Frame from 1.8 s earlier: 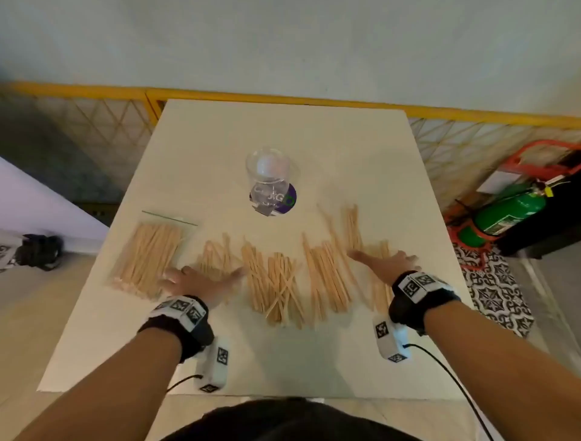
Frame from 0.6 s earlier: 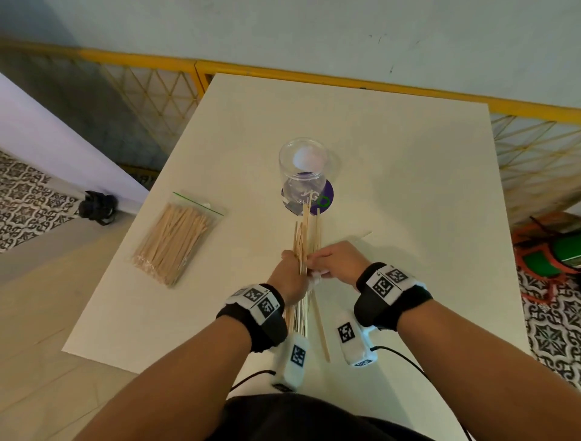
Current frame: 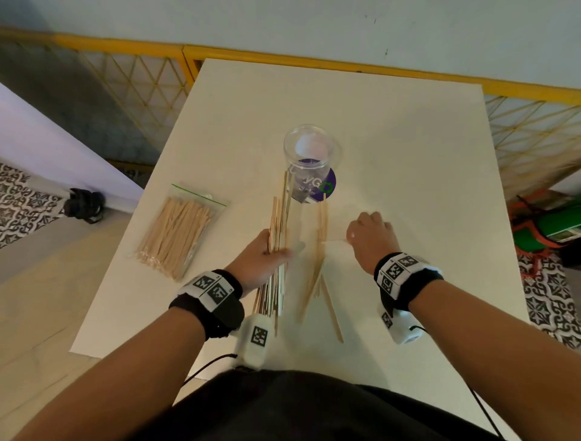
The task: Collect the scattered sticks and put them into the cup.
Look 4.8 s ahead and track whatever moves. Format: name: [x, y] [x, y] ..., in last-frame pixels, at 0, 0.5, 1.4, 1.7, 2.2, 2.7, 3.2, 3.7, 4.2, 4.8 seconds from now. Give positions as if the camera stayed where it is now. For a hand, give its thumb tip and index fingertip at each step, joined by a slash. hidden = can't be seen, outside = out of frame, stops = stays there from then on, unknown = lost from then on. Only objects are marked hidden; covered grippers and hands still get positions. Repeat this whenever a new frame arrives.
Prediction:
bundle of loose wooden sticks: [275, 255] [248, 246] [230, 227] [230, 221] [244, 161] [253, 127] [253, 117] hidden hidden hidden
small pinch of wooden sticks: [320, 273] [307, 279] [309, 250] [316, 240] [333, 67] [306, 143] [303, 154] hidden hidden hidden
left hand: [293, 250]/[293, 244] [266, 242]/[264, 229] [248, 226]/[248, 215] [250, 219]/[248, 208] [264, 165]/[260, 157] [271, 128]/[265, 120] [271, 120]/[265, 114] unknown
right hand: [359, 238]/[350, 233] [299, 275]/[328, 262] [331, 268]/[327, 255] [329, 254]/[329, 255] [332, 79]/[324, 72] [315, 137]/[318, 135] [310, 132]/[308, 118] unknown

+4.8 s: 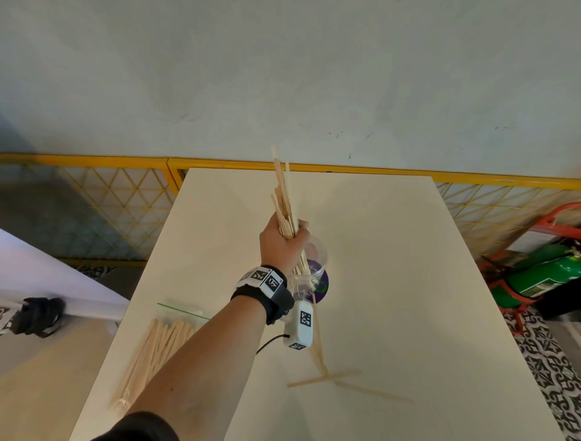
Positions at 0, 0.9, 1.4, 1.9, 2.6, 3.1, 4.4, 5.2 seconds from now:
few stray wooden sticks: [319, 350] [319, 350] [319, 350] [319, 350] [319, 350] [319, 350] [284, 319] hidden

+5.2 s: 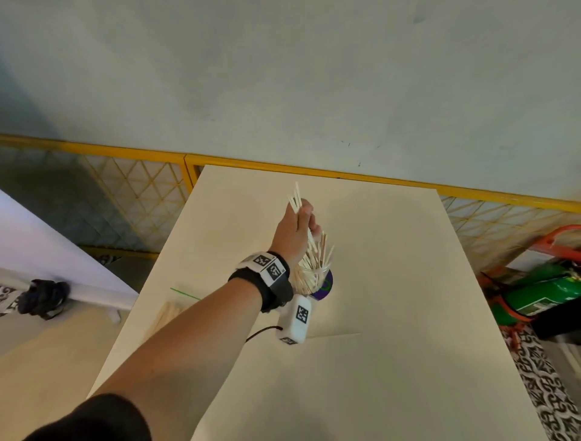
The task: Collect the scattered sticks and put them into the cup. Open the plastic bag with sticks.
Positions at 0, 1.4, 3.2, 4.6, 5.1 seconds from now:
clear zip bag with green seal: [169, 311] [169, 311] hidden [352, 351] [349, 339]
thick bunch of wooden sticks: [166, 316] [166, 316] hidden [352, 354] [348, 346]

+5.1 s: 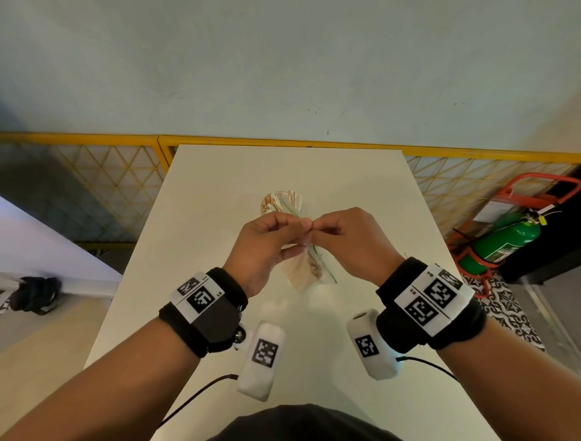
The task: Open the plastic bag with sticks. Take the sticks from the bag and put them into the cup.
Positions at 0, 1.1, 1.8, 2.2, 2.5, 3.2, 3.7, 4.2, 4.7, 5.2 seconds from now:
clear zip bag with green seal: [307, 258] [291, 255] [288, 255] [274, 244] [272, 256] [267, 240] [272, 242] [275, 225] [274, 240] [271, 244]
thick bunch of wooden sticks: [306, 264] [290, 255] [284, 258] [269, 247] [270, 260] [268, 245] [276, 236] [285, 212] [280, 210] [285, 204]
left hand: [308, 225]/[304, 228] [274, 240]/[265, 226] [285, 314]/[276, 212] [292, 261]/[287, 230] [289, 268]/[298, 235] [273, 241]/[274, 222] [302, 276]/[297, 237] [294, 262]/[289, 223] [289, 266]/[292, 238] [294, 264]/[295, 228]
right hand: [312, 231]/[309, 242] [335, 232]/[327, 230] [303, 271]/[298, 211] [279, 245]/[275, 213] [265, 246]/[260, 217] [276, 212]/[270, 194] [257, 204]/[254, 204] [287, 175]/[273, 167] [260, 181]/[264, 170] [273, 172]/[272, 180]

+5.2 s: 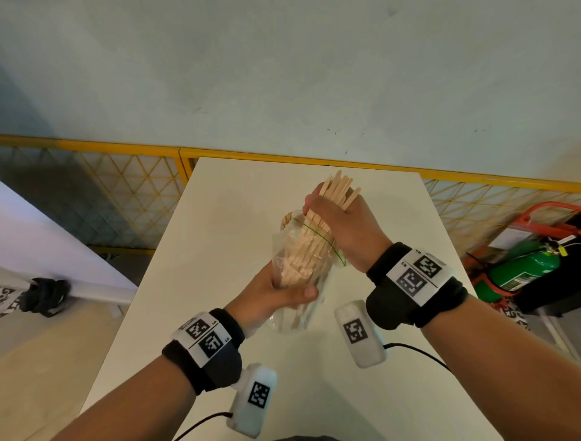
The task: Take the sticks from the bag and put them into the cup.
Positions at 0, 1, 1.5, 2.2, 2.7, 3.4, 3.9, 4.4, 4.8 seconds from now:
clear zip bag with green seal: [300, 271] [305, 274] [289, 282] [278, 271] [272, 264] [254, 257] [249, 251] stops
thick bunch of wooden sticks: [317, 231] [314, 235] [314, 219] [333, 174] [350, 150] [312, 203] [307, 206] [308, 216] [309, 221]
thin bunch of wooden sticks: hidden hidden hidden [272, 279] [270, 268] [254, 257] [251, 251] stops
left hand: [327, 295]/[323, 254] [329, 281]/[333, 261] [315, 297]/[315, 260] [294, 284]/[297, 263] [284, 276]/[287, 262] [271, 264]/[270, 250] [265, 254]/[265, 241] stops
right hand: [306, 197]/[306, 206] [296, 216]/[293, 219] [305, 176]/[307, 193] [335, 127]/[340, 136] [356, 108]/[356, 115] [305, 172]/[310, 176] [293, 187]/[300, 187] [294, 202]/[300, 204] [295, 209]/[306, 212]

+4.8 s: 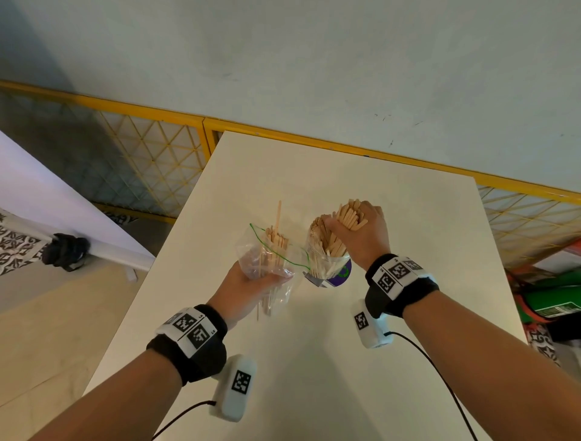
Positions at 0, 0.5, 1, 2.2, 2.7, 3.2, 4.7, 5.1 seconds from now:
clear zip bag with green seal: [271, 266] [271, 258] [273, 257] [286, 269] [299, 259] [301, 265] [282, 262] [276, 261]
thick bunch of wooden sticks: [343, 231] [330, 237] [330, 236] hidden [334, 240] stops
thin bunch of wooden sticks: [272, 266] [272, 258] [273, 256] [290, 256] [312, 230] [320, 224] [399, 167] [355, 202]
left hand: [290, 274]/[289, 257] [292, 267]/[289, 253] [293, 266]/[292, 245] [307, 267]/[313, 275] [314, 261]/[322, 248] [313, 262]/[326, 251] [296, 268]/[289, 257] [295, 265]/[286, 253]
right hand: [329, 217]/[342, 221] [322, 215]/[329, 211] [320, 226]/[338, 199] [282, 227]/[288, 227] [307, 197]/[317, 207] [304, 205]/[310, 221] [400, 143]/[402, 166] [339, 192]/[362, 215]

